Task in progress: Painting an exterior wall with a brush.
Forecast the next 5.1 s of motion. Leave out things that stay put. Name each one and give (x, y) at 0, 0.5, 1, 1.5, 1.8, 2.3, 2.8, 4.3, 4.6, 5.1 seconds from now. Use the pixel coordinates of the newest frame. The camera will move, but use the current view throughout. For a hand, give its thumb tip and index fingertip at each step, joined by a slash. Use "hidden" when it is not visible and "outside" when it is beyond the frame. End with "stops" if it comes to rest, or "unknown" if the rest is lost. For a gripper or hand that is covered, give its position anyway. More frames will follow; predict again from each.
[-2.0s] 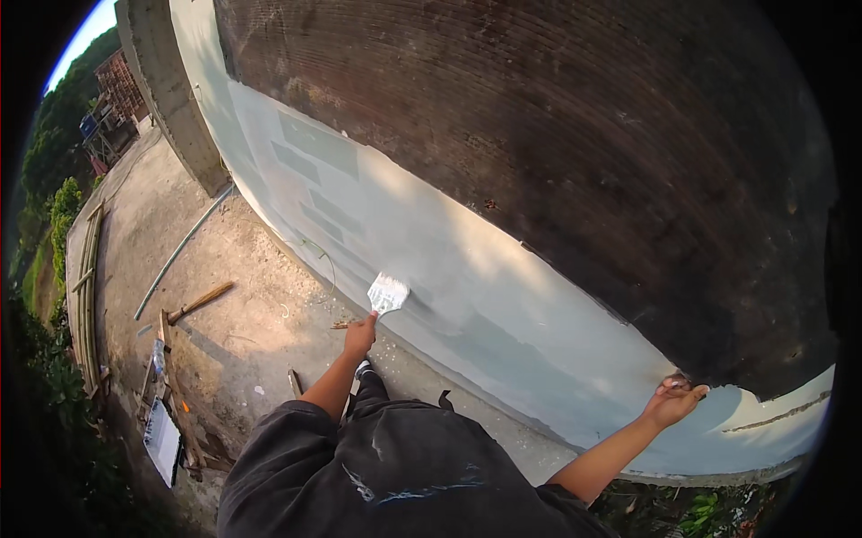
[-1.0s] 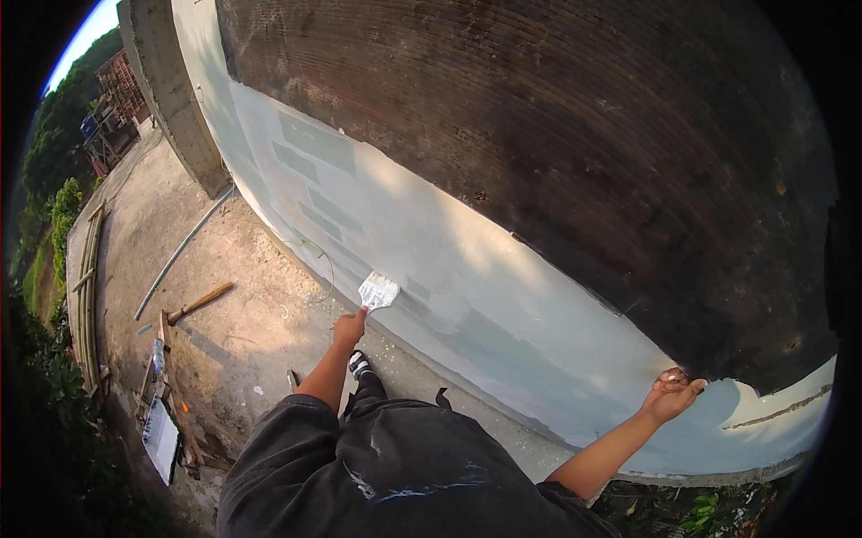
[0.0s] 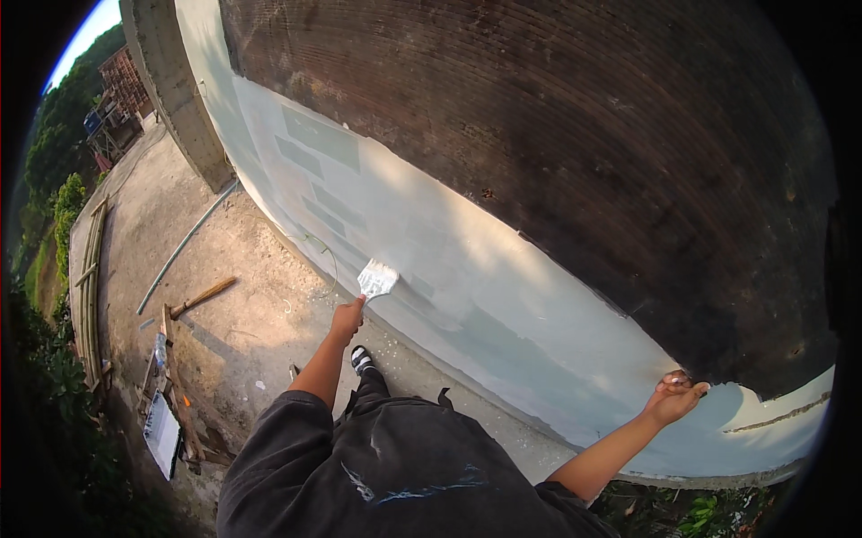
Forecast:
wide white paintbrush: (376, 282) (382, 251) (383, 308) (385, 266) (379, 298) (367, 284) (366, 272) (369, 263) (363, 273) (364, 274)
left hand: (361, 294)/(360, 316) (365, 272)/(368, 295) (372, 321)/(370, 344) (374, 287)/(379, 308) (368, 313)/(370, 334) (355, 303)/(358, 325) (353, 291)/(358, 311) (351, 279)/(351, 297) (349, 289)/(349, 309) (348, 289)/(348, 310)
right hand: (709, 387)/(677, 389) (710, 389)/(684, 379) (709, 388)/(688, 373) (710, 387)/(689, 375) (710, 387)/(687, 375) (716, 388)/(690, 379) (721, 387)/(702, 379) stops

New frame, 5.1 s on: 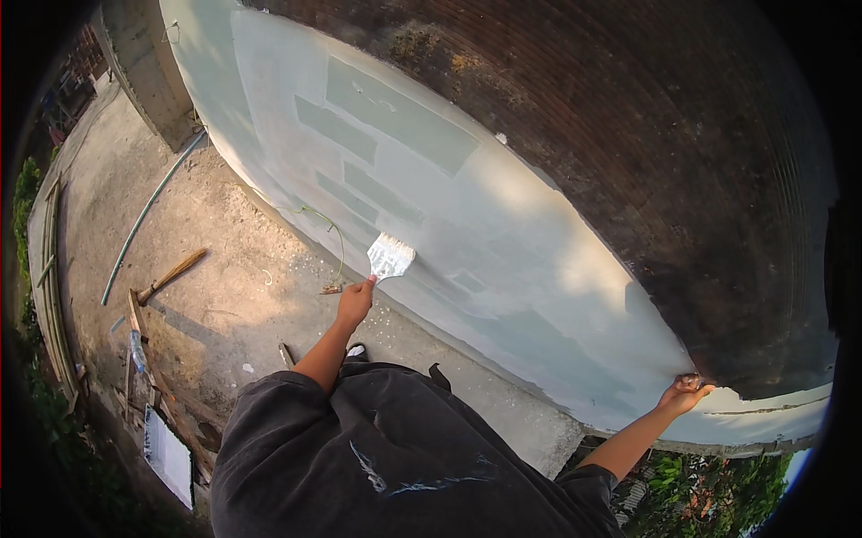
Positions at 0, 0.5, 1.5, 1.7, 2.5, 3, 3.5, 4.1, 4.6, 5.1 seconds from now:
wide white paintbrush: (388, 260) (399, 267) (420, 283) (416, 282) (400, 294) (420, 276) (428, 288) (419, 279) (405, 285) (424, 304)
left hand: (372, 278)/(370, 299) (384, 286)/(383, 302) (398, 305)/(397, 318) (400, 301)/(396, 314) (388, 310)/(387, 323) (401, 295)/(401, 308) (405, 307)/(407, 321) (405, 304)/(412, 321) (398, 314)/(405, 331) (416, 328)/(424, 345)
right hand: (712, 388)/(700, 378) (713, 389)/(702, 377) (712, 388)/(703, 376) (713, 388)/(703, 377) (712, 388)/(703, 374) (712, 389)/(703, 374) (712, 390)/(703, 377) (709, 389)/(698, 372) (706, 386)/(687, 377) (705, 384)/(681, 384)

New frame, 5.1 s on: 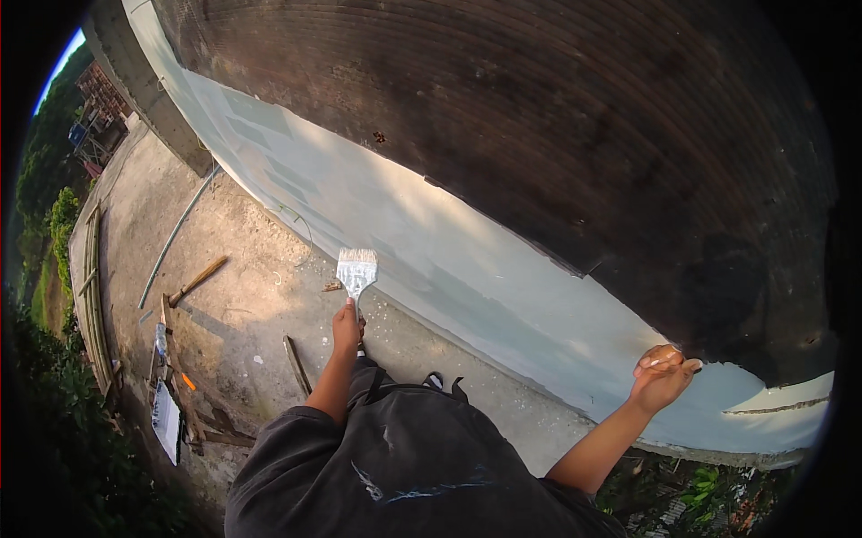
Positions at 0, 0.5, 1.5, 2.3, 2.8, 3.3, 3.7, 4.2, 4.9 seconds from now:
wide white paintbrush: (356, 276) (379, 257) (374, 257) (381, 269) (393, 249) (399, 270) (381, 305) (379, 269) (351, 231)
small paint-stained brush: (669, 359) (657, 349) (641, 345) stops
left hand: (348, 299)/(358, 317) (368, 278)/(376, 295) (360, 281)/(366, 301) (368, 287)/(366, 306) (380, 276)/(381, 296) (387, 293)/(387, 309) (376, 315)/(371, 330) (374, 285)/(367, 302) (334, 261)/(338, 282)
right hand: (701, 366)/(662, 366) (687, 355)/(652, 353) (671, 339)/(643, 345) (670, 340)/(642, 349) stops

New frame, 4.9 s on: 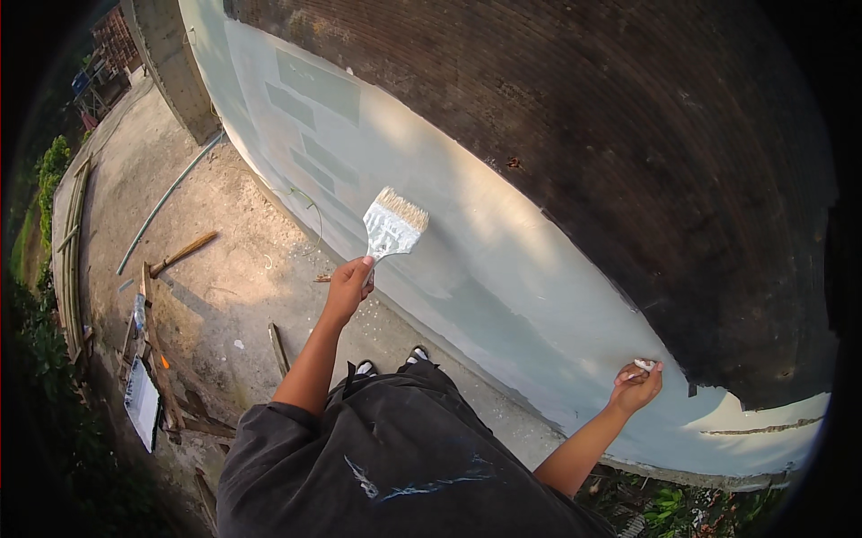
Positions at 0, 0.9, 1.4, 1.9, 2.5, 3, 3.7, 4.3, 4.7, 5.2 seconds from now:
wide white paintbrush: (391, 231) (388, 274) (398, 248) (391, 265) (390, 240) (399, 250) (396, 253) (396, 268) (399, 265) (396, 242)
left hand: (369, 259)/(370, 281) (379, 290)/(375, 308) (376, 270)/(375, 294) (379, 282)/(380, 303) (369, 265)/(370, 291) (387, 271)/(389, 290) (377, 273)/(374, 299) (383, 285)/(379, 307) (384, 282)/(377, 304) (381, 264)/(383, 286)

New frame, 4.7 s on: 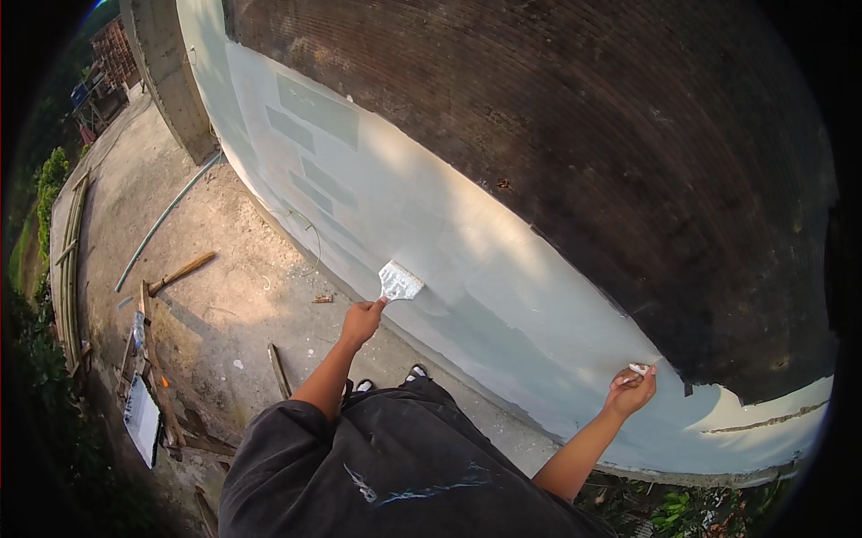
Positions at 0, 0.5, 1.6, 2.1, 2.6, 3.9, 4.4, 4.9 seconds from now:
wide white paintbrush: (397, 284) (394, 261) (395, 252) (385, 301) (414, 246) (410, 252) (413, 290) (395, 238)
left hand: (383, 300)/(377, 322) (381, 283)/(382, 304) (378, 278)/(376, 301) (377, 314)/(371, 334) (390, 279)/(386, 303) (388, 284)/(392, 306) (395, 310)/(391, 329) (377, 268)/(382, 292)

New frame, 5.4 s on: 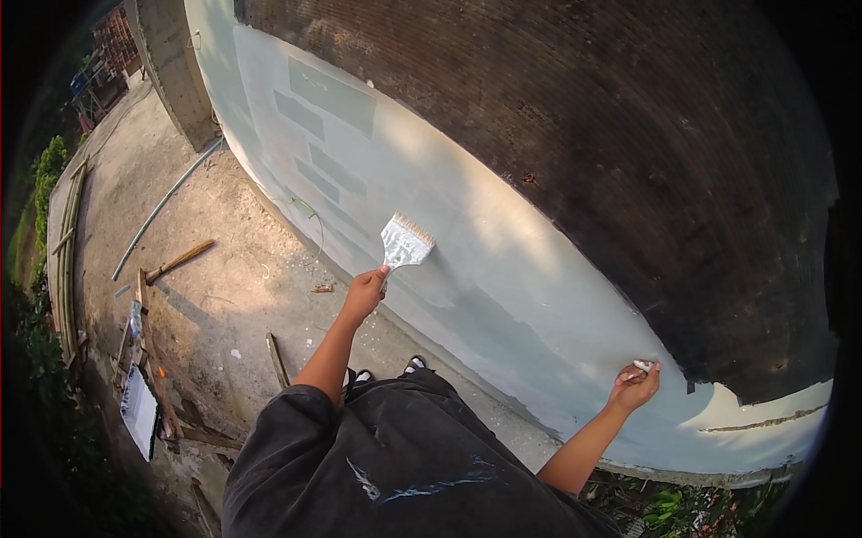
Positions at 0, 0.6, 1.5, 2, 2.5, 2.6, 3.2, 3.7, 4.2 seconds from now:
wide white paintbrush: (403, 246) (385, 257) (401, 200) (388, 273) (403, 283) (406, 277) (416, 226) (380, 290) (383, 293)
left hand: (386, 267)/(388, 287) (370, 274)/(363, 293) (374, 229)/(373, 255) (377, 293)/(372, 311) (393, 298)/(385, 315) (391, 294)/(384, 314) (394, 254)/(393, 278) (373, 304)/(367, 321) (371, 311)/(369, 328)

